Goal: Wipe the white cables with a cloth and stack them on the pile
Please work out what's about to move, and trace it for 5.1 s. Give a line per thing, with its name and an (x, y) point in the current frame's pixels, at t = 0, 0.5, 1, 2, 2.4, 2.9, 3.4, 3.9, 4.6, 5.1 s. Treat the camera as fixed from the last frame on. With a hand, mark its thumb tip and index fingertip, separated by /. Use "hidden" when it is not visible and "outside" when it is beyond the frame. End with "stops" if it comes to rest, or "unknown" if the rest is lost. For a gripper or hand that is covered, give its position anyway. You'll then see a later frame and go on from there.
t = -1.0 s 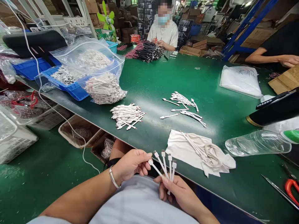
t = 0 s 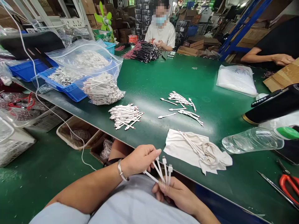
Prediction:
bunch of four white cables: (161, 174) (164, 171) (168, 188) (159, 179) (160, 155) (127, 115) hidden hidden hidden hidden
crumpled off-white wiping rag: (215, 156) (215, 156) (215, 156) (215, 156) (215, 156) (215, 156) (215, 154) (202, 148) (262, 181) (240, 207)
left hand: (162, 149)/(154, 159) (152, 144)/(152, 161) (157, 169)/(151, 180) (164, 163)/(164, 183) (158, 161)/(153, 166) (131, 119)/(128, 117) (186, 150)/(188, 152) (193, 153)/(198, 147) (222, 156)/(230, 143) (269, 210)/(231, 202)
right hand: (159, 183)/(153, 194) (163, 178)/(157, 186) (183, 176)/(174, 163) (173, 169)/(162, 159) (178, 162)/(175, 150) (223, 167)/(220, 162) (232, 157)/(226, 156) (210, 144)/(209, 146) (294, 185)/(270, 174) outside/(229, 193)

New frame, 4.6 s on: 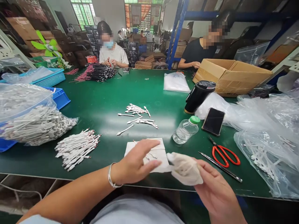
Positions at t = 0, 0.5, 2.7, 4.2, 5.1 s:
crumpled off-white wiping rag: (185, 169) (165, 208) hidden (138, 167) (152, 173)
clear bottle with green cap: (186, 130) (186, 130) hidden (186, 137) (186, 137)
left hand: (156, 161)/(160, 146) (168, 204)/(158, 207) (154, 152)/(155, 154) (122, 165)/(127, 166) (121, 164)/(127, 164)
right hand: (197, 165)/(188, 161) (188, 211)/(163, 195) unknown

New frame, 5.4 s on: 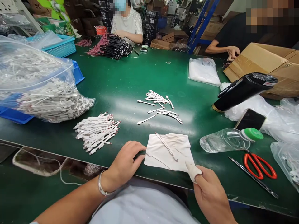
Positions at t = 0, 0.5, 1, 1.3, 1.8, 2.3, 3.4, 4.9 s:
crumpled off-white wiping rag: (193, 171) (198, 175) (191, 175) (159, 166) (154, 161) (182, 170) (201, 171) (167, 158)
short white cable: (158, 161) (163, 162) (160, 165) (152, 159) (157, 162) (162, 164) (114, 141) (114, 141)
short white cable: (167, 148) (167, 148) (167, 148) (167, 148) (167, 148) (167, 148) (163, 141) (156, 157)
left hand: (143, 155)/(148, 151) (151, 155)/(152, 157) (143, 158)/(148, 159) (147, 158)/(152, 159) (146, 158)/(151, 160) (146, 158)/(149, 161) (180, 167)/(179, 164) (148, 162)/(149, 165)
right hand: (195, 176)/(186, 170) (198, 179)/(189, 171) (193, 178)/(183, 173) (168, 169)/(161, 174) (164, 168)/(159, 173) (191, 176)/(180, 176) (198, 173)/(192, 167) (172, 164)/(167, 169)

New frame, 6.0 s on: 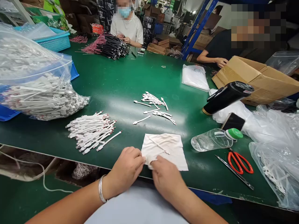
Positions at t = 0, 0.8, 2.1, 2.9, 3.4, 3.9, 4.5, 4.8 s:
crumpled off-white wiping rag: (151, 162) (162, 161) (166, 168) (168, 167) (173, 155) (181, 160) (270, 143) (245, 134)
short white cable: hidden (153, 156) (153, 159) (155, 160) (111, 138) (109, 140) stops
short white cable: (159, 146) (159, 146) (159, 146) (159, 146) (159, 146) (180, 150) (171, 160) (167, 160)
left hand: (143, 160)/(144, 164) (145, 160)/(145, 162) (145, 159)/(144, 163) (142, 161)/(144, 163) (105, 151)/(108, 149) (168, 162)/(172, 153) (156, 154)/(157, 160) (148, 155)/(152, 152)
right hand: (162, 166)/(157, 169) (166, 166)/(162, 172) (164, 160)/(161, 163) (172, 155)/(167, 154) (174, 155)/(171, 149) (174, 158)/(179, 142) (255, 143)/(255, 137) (228, 135)/(232, 130)

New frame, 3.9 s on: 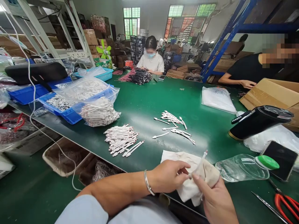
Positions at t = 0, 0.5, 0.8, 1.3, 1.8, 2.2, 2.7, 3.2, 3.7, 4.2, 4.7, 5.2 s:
crumpled off-white wiping rag: (202, 180) outside (282, 164) outside (265, 186) (189, 180) (196, 187) (197, 187) (196, 183) (196, 185) (210, 193) (212, 195)
clear bottle with green cap: (244, 169) (244, 169) (241, 166) (257, 183) (241, 167) stops
short white cable: (199, 165) (191, 176) (187, 175) (187, 174) (185, 172) (181, 170) (184, 172) (186, 172) (185, 171) (185, 172) (189, 175) (189, 178)
left hand: (188, 178)/(192, 170) (175, 168)/(175, 175) (167, 166)/(171, 165) (169, 171)/(174, 175) (172, 174)/(176, 176) (172, 174)/(175, 175) (172, 174)/(175, 175) (172, 174)/(175, 175) (172, 173)/(176, 175) (172, 173)/(176, 175) (174, 169)/(174, 172) (173, 171)/(172, 179)
right hand: (194, 174)/(199, 161) (296, 175)/(298, 169) (258, 161)/(265, 157) outside (241, 180)/(241, 171) (199, 189)/(190, 192) (201, 193)/(193, 195) (204, 194)/(196, 195) (201, 189)/(194, 189) (205, 194)/(197, 195) (210, 199)/(205, 203) (210, 198)/(204, 200)

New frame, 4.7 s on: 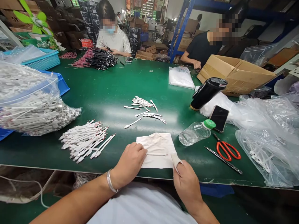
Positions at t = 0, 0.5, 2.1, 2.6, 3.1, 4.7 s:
crumpled off-white wiping rag: (176, 162) (177, 163) (177, 155) (174, 157) stops
short white cable: (157, 155) (157, 159) (156, 157) (129, 152) hidden (100, 145)
left hand: (145, 154)/(146, 156) (144, 157)/(145, 163) (143, 159)/(143, 163) (115, 158)/(115, 162) (118, 140)/(118, 140) (131, 110)/(131, 106)
right hand: (176, 166)/(174, 171) (176, 166)/(172, 169) (171, 162)/(173, 159) (166, 164)/(173, 164) (170, 168)/(176, 156) (171, 162)/(175, 154)

